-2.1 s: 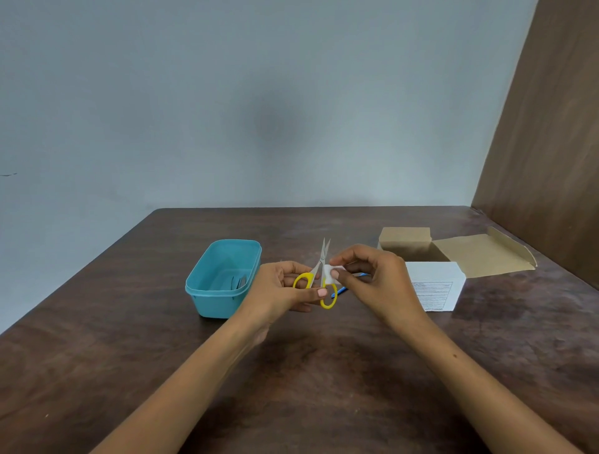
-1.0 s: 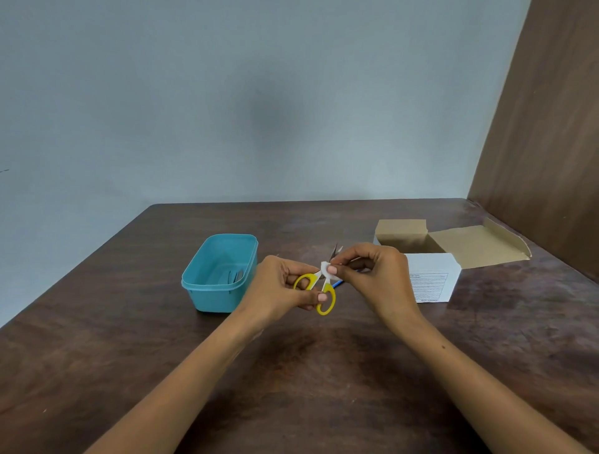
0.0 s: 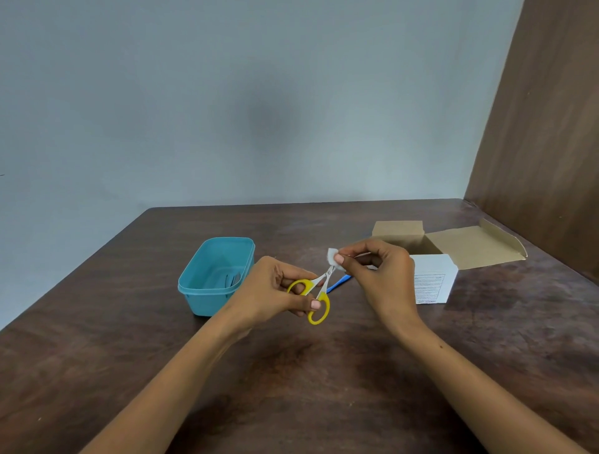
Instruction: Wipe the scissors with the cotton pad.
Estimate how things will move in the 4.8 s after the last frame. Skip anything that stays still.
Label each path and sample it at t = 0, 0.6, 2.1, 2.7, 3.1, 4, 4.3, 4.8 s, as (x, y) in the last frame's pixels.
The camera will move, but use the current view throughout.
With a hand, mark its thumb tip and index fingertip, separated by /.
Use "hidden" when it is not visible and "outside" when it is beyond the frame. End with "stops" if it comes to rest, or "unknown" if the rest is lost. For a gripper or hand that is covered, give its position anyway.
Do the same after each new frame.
yellow-handled scissors: (320, 282) (310, 263) (307, 275) (307, 273) (303, 268) (302, 264) (311, 270) (305, 268)
white cotton pad: (334, 257) (315, 272) (319, 278) (322, 285) (324, 285) (323, 281) (329, 257) (317, 280)
left hand: (321, 303)/(328, 281) (309, 272)/(312, 264) (313, 265)/(314, 264) (311, 264)/(313, 263) (306, 257)/(305, 256) (303, 254)/(304, 250) (311, 259)/(311, 263) (307, 257)/(307, 264)
right hand: (337, 256)/(341, 254) (314, 275)/(319, 272) (317, 280)/(316, 277) (317, 282)/(319, 282) (317, 287)/(321, 281) (320, 286)/(329, 279) (332, 260)/(328, 252) (317, 274)/(312, 271)

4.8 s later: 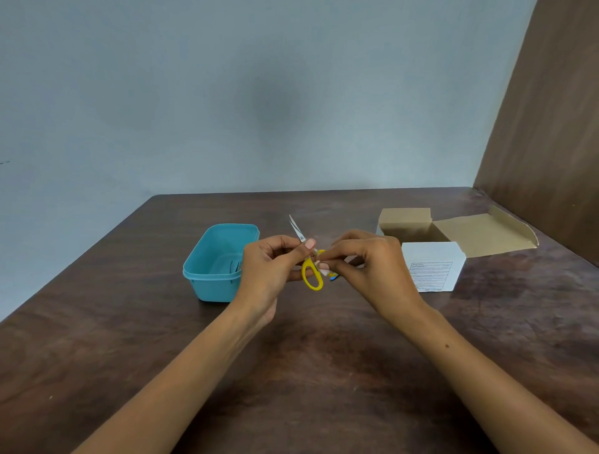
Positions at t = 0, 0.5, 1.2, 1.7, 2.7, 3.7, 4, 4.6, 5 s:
yellow-handled scissors: (310, 255) (308, 253) (312, 253) (308, 247) (303, 251) (298, 248) (296, 242) (307, 239) (310, 245)
white cotton pad: (322, 267) (323, 261) (330, 257) (328, 252) (309, 263) (312, 273) (314, 262) (337, 257) (337, 267)
left hand: (312, 243)/(312, 250) (310, 242)/(310, 247) (312, 240)/(314, 245) (307, 234)/(308, 236) (304, 238)/(305, 250) (298, 236)/(298, 247) (295, 229)/(300, 239) (309, 244)/(302, 241) (310, 245)/(306, 241)
right hand: (322, 261)/(317, 257) (323, 260)/(323, 257) (331, 251)/(324, 249) (337, 252)/(331, 246) (317, 267)/(308, 264) (317, 280)/(309, 273) (313, 273)/(317, 264) (338, 261)/(338, 248) (332, 276)/(332, 265)

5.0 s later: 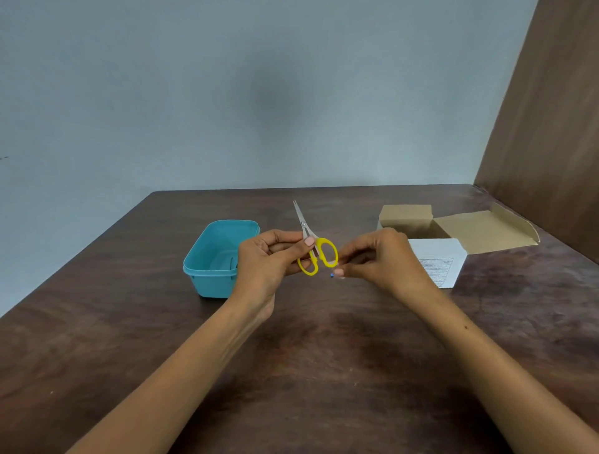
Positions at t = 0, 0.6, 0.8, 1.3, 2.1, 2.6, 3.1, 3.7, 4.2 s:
yellow-handled scissors: (311, 241) (314, 248) (304, 242) (309, 245) (309, 244) (312, 244) (311, 241) (311, 239) (326, 253)
white cotton pad: (338, 263) (319, 255) (324, 251) (336, 244) (326, 245) (326, 251) (329, 252) (334, 256) (328, 247)
left hand: (311, 241)/(307, 237) (311, 244)/(311, 243) (302, 239)/(301, 237) (306, 242)/(305, 240) (308, 240)/(305, 239) (310, 243)/(309, 239) (307, 240)/(305, 237) (315, 251)/(307, 236) (324, 263)/(322, 253)
right hand: (333, 272)/(332, 261) (332, 253)/(317, 254) (320, 269)/(308, 271) (341, 245)/(338, 238) (333, 244)/(329, 243) (328, 253)/(329, 248) (326, 254)/(332, 251) (333, 263)/(336, 255) (334, 244)/(329, 240)

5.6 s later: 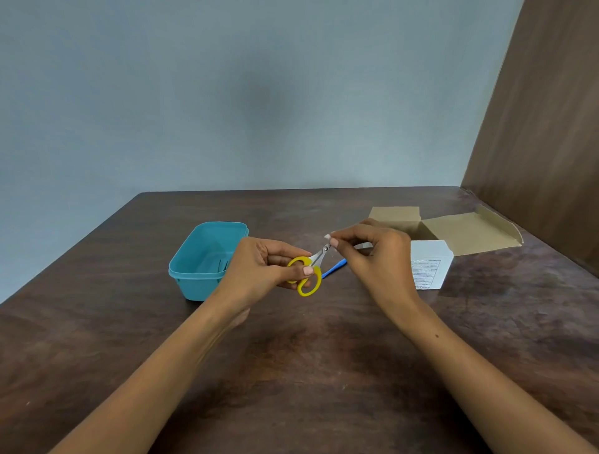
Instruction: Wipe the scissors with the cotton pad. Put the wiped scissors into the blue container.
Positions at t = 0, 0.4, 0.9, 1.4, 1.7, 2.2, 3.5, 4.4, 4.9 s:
yellow-handled scissors: (317, 259) (315, 267) (317, 266) (317, 268) (319, 267) (319, 261) (318, 253) (307, 246) (227, 215)
white cotton pad: (328, 238) (322, 245) (326, 245) (322, 249) (334, 237) (338, 236) (328, 233) (346, 230) (317, 249)
left hand: (312, 270)/(312, 256) (312, 277)/(308, 268) (311, 273)/(305, 267) (312, 274)/(308, 268) (312, 273)/(311, 268) (332, 288)/(312, 244) (308, 241)/(330, 256) (292, 231)/(320, 253) (223, 193)/(235, 221)
right hand: (335, 238)/(330, 234) (328, 245)/(325, 243) (333, 244)/(331, 242) (326, 248)/(324, 247) (339, 237)/(337, 237) (340, 234)/(342, 234) (335, 233)/(331, 231) (348, 224)/(347, 225) (319, 248)/(319, 249)

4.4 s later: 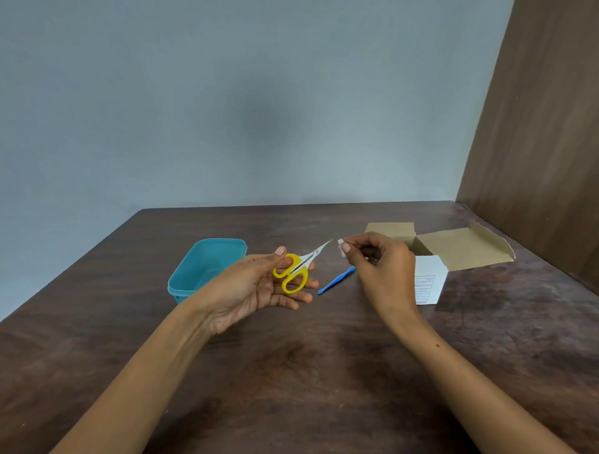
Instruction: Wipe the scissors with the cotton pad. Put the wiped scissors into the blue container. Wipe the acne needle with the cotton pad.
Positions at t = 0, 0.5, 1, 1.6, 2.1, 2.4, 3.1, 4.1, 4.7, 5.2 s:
yellow-handled scissors: (303, 263) (225, 233) (222, 259) (219, 285) stops
white cotton pad: (342, 246) (314, 265) (314, 267) (325, 261) (334, 258) (332, 261) (324, 270) (316, 274) (314, 271) (305, 289)
blue acne needle: (340, 278) (340, 278) (340, 278) (340, 278) (338, 277) (327, 296) (312, 267) (317, 253) (318, 254) (303, 262)
left hand: (289, 248)/(316, 269) (222, 212)/(233, 239) (236, 256)/(212, 277) (304, 268)/(306, 264) (332, 301)/(333, 284) (313, 295)/(309, 292) (294, 281)/(303, 278) (308, 280)/(301, 280) (309, 282)/(302, 270) (308, 270)/(316, 269)
right hand: (343, 240)/(343, 242) (315, 264)/(316, 265) (316, 266)/(316, 266) (328, 259)/(327, 260) (336, 255)/(336, 258) (332, 258)/(332, 260) (328, 269)/(323, 265) (317, 272)/(322, 262) (313, 273)/(326, 259) (304, 285)/(314, 272)

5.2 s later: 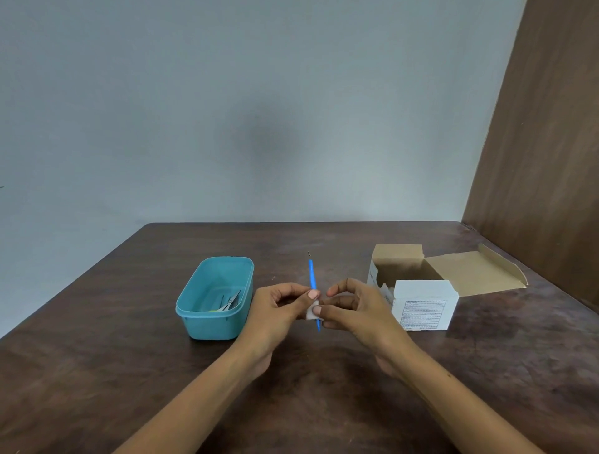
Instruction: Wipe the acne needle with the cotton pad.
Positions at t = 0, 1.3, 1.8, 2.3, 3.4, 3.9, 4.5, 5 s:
left hand: (316, 292)/(324, 291) (313, 284)/(322, 287) (316, 285)/(324, 290) (311, 280)/(322, 285) (318, 287)/(322, 292) (318, 287)/(323, 294) (312, 286)/(318, 289) (318, 288)/(331, 294)
right hand: (312, 308)/(322, 295) (310, 301)/(317, 301) (308, 307)/(313, 301) (308, 321)/(325, 303) (314, 322)/(334, 302) (314, 320)/(338, 300) (310, 314)/(334, 300) (317, 312)/(337, 297)

